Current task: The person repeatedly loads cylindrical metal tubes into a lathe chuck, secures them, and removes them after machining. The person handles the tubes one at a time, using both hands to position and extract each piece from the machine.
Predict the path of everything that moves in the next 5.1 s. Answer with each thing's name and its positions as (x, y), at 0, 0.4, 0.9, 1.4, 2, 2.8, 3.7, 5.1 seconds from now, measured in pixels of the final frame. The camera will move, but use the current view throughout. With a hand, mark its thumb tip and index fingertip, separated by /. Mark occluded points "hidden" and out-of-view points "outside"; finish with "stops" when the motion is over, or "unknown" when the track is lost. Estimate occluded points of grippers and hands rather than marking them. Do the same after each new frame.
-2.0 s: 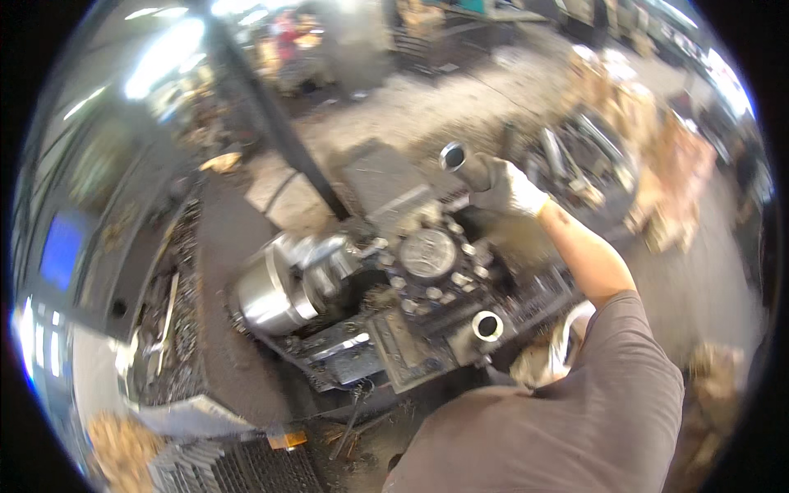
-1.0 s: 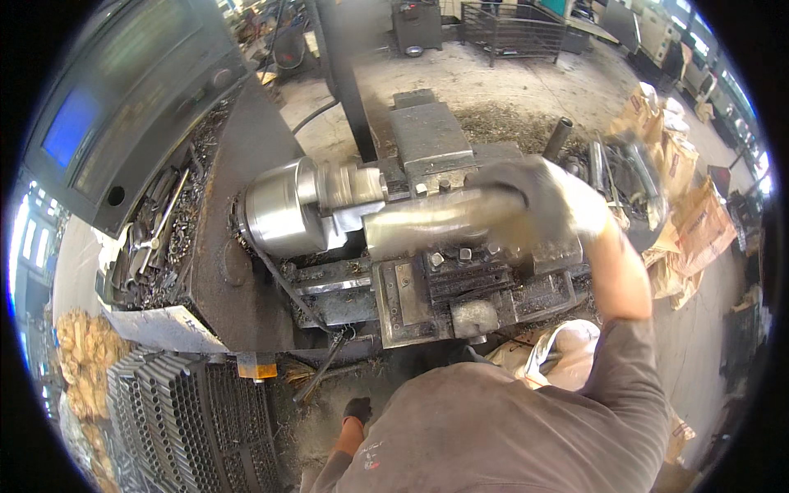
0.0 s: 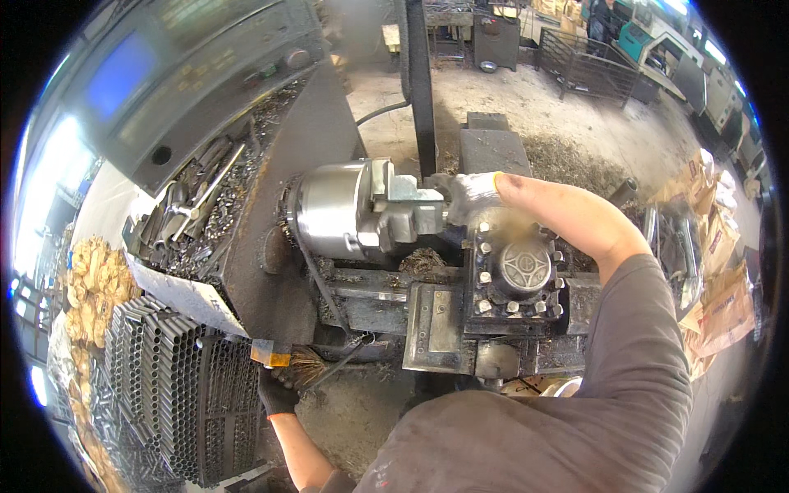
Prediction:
short steel tube: hidden hidden hidden hidden hidden (143, 427) outside outside
left hand: (264, 364)/(278, 360) (263, 374)/(265, 374) (275, 119)/(244, 88) (380, 367)/(379, 358) outside (307, 491)/(316, 492) outside outside
right hand: (453, 220)/(444, 197) (539, 205)/(544, 166) (587, 386)/(587, 389) (507, 398)/(505, 404) (365, 389)/(362, 385) (164, 442)/(163, 441) outside unknown

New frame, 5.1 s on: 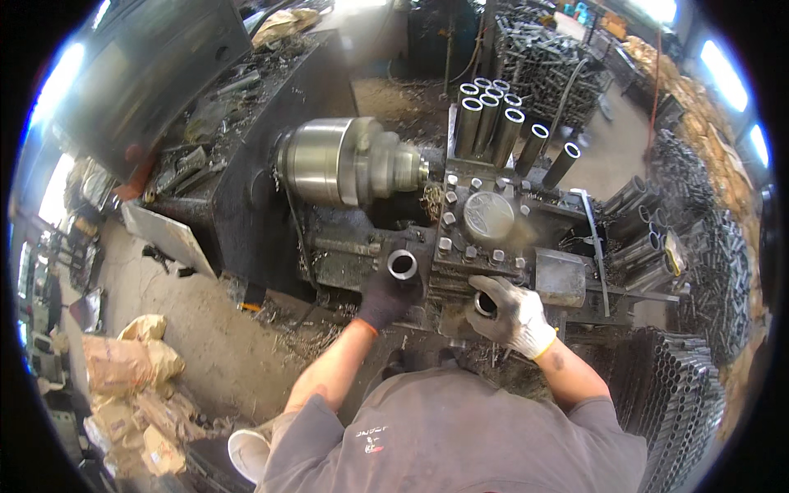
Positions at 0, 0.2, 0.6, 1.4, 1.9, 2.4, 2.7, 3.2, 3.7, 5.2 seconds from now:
short steel tube: (401, 269) (416, 272) (416, 272) (416, 272) (416, 272) (416, 272) (416, 272) (415, 273) (459, 147) (448, 173)
short steel tube: (422, 171) (422, 171) (422, 171) (422, 171) (422, 171) (443, 171) (476, 182) (476, 174) (476, 174) hidden
left hand: (422, 285)/(414, 267) (429, 287)/(423, 265) (282, 313)/(290, 310) (321, 305)/(329, 309) (382, 268)/(377, 250) (435, 193)/(437, 160) (431, 169)/(431, 148) (426, 296)/(415, 266) (336, 242)/(367, 235) (229, 317)/(241, 326)
right hand: (473, 313)/(478, 280) (485, 306)/(483, 273) (437, 189)/(437, 186) (456, 133)/(451, 129) (510, 191)/(503, 177) (445, 192)/(447, 192) (512, 203)/(505, 193) (475, 156)/(473, 144) (483, 175)/(493, 158) (465, 199)/(467, 186)

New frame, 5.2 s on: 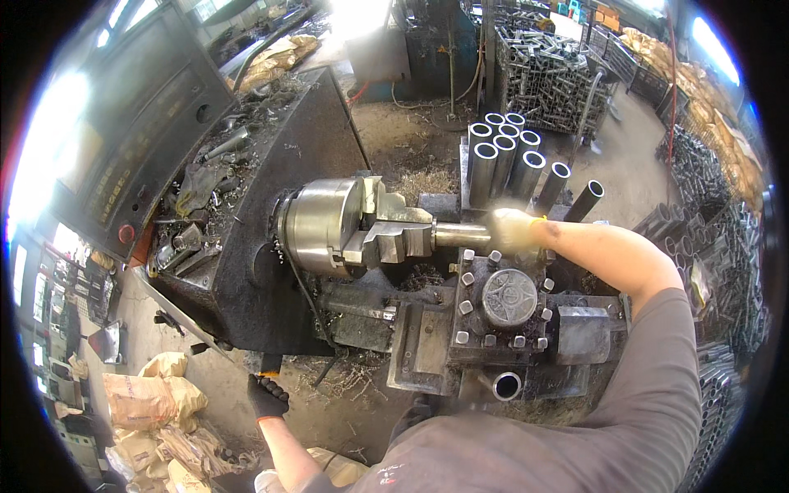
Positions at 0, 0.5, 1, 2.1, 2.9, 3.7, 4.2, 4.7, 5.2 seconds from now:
short steel tube: (464, 234) (447, 236) (443, 236) hidden hidden hidden hidden hidden hidden
short steel tube: hidden hidden (600, 213) outside outside stops
left hand: (248, 373)/(261, 383) (256, 373)/(270, 374) (169, 199)/(147, 182) outside outside outside outside unknown
right hand: (483, 252)/(485, 236) (497, 241)/(502, 232) (591, 212)/(597, 203) (387, 492)/(371, 482) outside unknown

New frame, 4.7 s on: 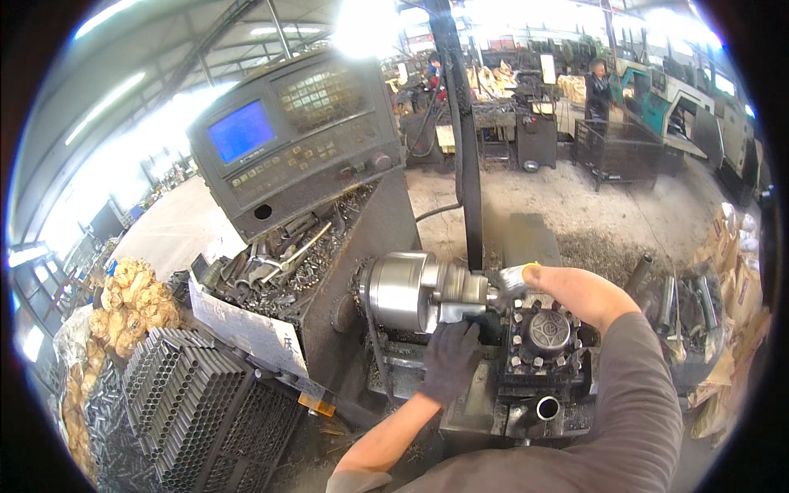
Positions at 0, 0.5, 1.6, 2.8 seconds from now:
short steel tube: (491, 295) (549, 254) hidden hidden
short steel tube: (535, 415) (535, 415) (514, 314) (493, 296)
left hand: (479, 351)/(474, 328) (498, 292)/(499, 279) (426, 392)/(426, 375) (302, 392)/(284, 382)
right hand: (499, 303)/(508, 302) (552, 278)/(552, 265) (562, 320)/(553, 298) (617, 298)/(622, 271)

